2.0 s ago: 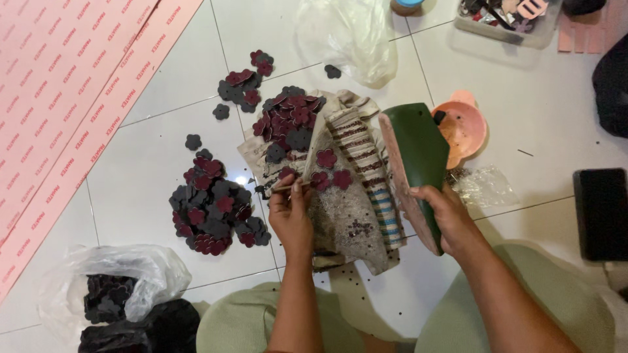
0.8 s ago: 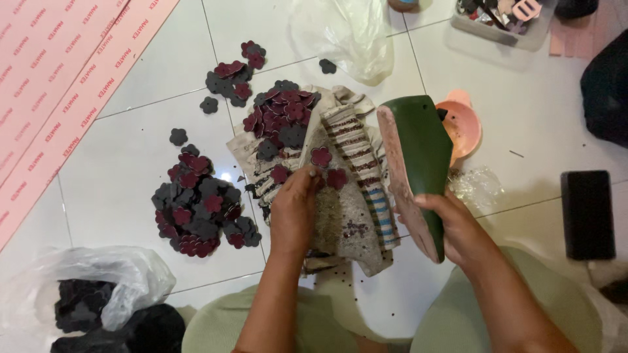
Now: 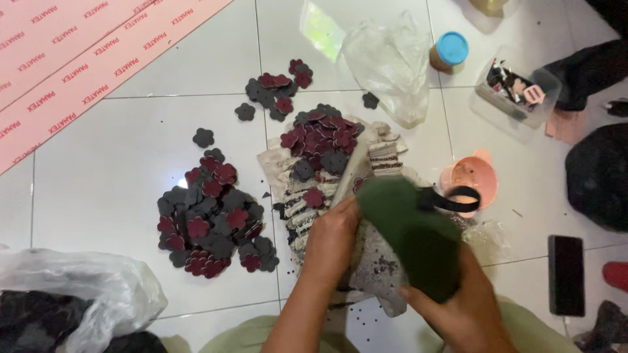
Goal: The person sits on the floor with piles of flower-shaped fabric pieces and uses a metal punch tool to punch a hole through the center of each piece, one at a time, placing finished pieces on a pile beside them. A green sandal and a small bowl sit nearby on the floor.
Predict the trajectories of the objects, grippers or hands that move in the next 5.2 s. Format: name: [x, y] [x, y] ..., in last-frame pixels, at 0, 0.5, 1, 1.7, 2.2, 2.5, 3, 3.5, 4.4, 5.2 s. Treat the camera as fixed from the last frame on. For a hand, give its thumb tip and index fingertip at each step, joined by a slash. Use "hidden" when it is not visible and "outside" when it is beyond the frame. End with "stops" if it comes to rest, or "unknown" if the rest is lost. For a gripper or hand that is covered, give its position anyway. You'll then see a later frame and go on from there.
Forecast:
green shoe last: [412, 235] [396, 229] [392, 227] [414, 229] [393, 238] [433, 230] [448, 219] [444, 220] [420, 221] [561, 260]
metal hole punch: hidden hidden hidden hidden [316, 177] [355, 178] [351, 175] [362, 179] hidden hidden
left hand: [352, 218]/[360, 206] [347, 217]/[354, 208] [347, 216]/[357, 207] [353, 210]/[357, 200] [323, 178]/[328, 171] [360, 186]/[363, 179] [361, 180]/[362, 180] [369, 182]/[369, 177] [367, 199]/[378, 174] [364, 197]/[376, 177]
right hand: [411, 293]/[436, 237] [391, 281]/[427, 221] [384, 279]/[415, 214] [403, 278]/[441, 231] [394, 279]/[423, 233] [416, 269]/[444, 231] [432, 255]/[460, 218] [430, 256]/[456, 221] [414, 269]/[446, 220] [425, 265]/[454, 204]

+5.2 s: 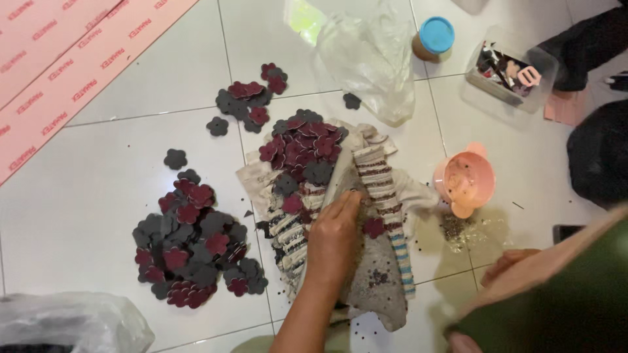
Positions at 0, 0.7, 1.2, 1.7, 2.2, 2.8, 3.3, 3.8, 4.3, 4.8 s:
green shoe last: [564, 299] [395, 231] [436, 225] [437, 220] [435, 219] [434, 222] [421, 260] [423, 264] [424, 268] [426, 271]
metal hole punch: hidden [325, 189] [363, 217] [369, 217] [369, 216] [390, 226] hidden hidden hidden [382, 226]
left hand: [345, 219]/[355, 196] [333, 193]/[335, 186] [372, 224]/[375, 216] [377, 226]/[380, 217] [378, 225]/[381, 217] [382, 235]/[393, 220] [372, 245]/[385, 226] [373, 246]/[383, 232] [372, 242]/[388, 224] [380, 236]/[384, 224]
right hand: [413, 299]/[439, 231] [396, 273]/[425, 221] [427, 260]/[447, 219] [432, 257]/[449, 217] [432, 257]/[448, 217] [433, 266]/[452, 222] [431, 309]/[463, 255] [459, 316]/[530, 256] [476, 308]/[552, 254] [425, 315]/[459, 269]

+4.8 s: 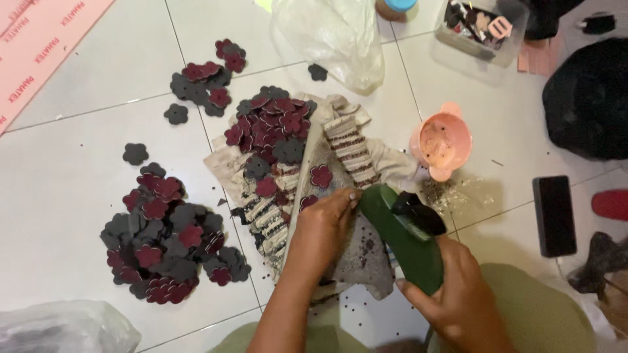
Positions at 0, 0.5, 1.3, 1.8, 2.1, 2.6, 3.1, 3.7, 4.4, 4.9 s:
green shoe last: [404, 238] [415, 225] [413, 212] stops
metal hole punch: [352, 197] [222, 173] [166, 173] [152, 174] [141, 177] [108, 187] [80, 200] [30, 225] outside outside
maroon fabric flower: [355, 203] [355, 203] [341, 199] [306, 203] [305, 211] [310, 180] hidden hidden hidden hidden
maroon fabric flower: [309, 204] [309, 204] [309, 204] [309, 204] [315, 216] [322, 183] hidden hidden hidden hidden
maroon fabric flower: [266, 187] [266, 187] [266, 187] [266, 187] [266, 187] [266, 187] [266, 187] [291, 185] [307, 197] [307, 197]
left hand: [351, 208]/[355, 195] [232, 172]/[240, 165] [168, 171]/[174, 163] [155, 171]/[160, 161] [145, 174]/[151, 164] [111, 182]/[115, 171] [82, 194]/[89, 182] [35, 217]/[40, 203] outside outside
right hand: [405, 282]/[436, 232] [403, 263]/[440, 223] [343, 203]/[338, 181] [302, 214]/[300, 190] [296, 217]/[300, 202] [298, 186]/[306, 168] [235, 186]/[229, 165] [286, 187]/[282, 177] [248, 252]/[235, 224] [153, 228]/[154, 218]

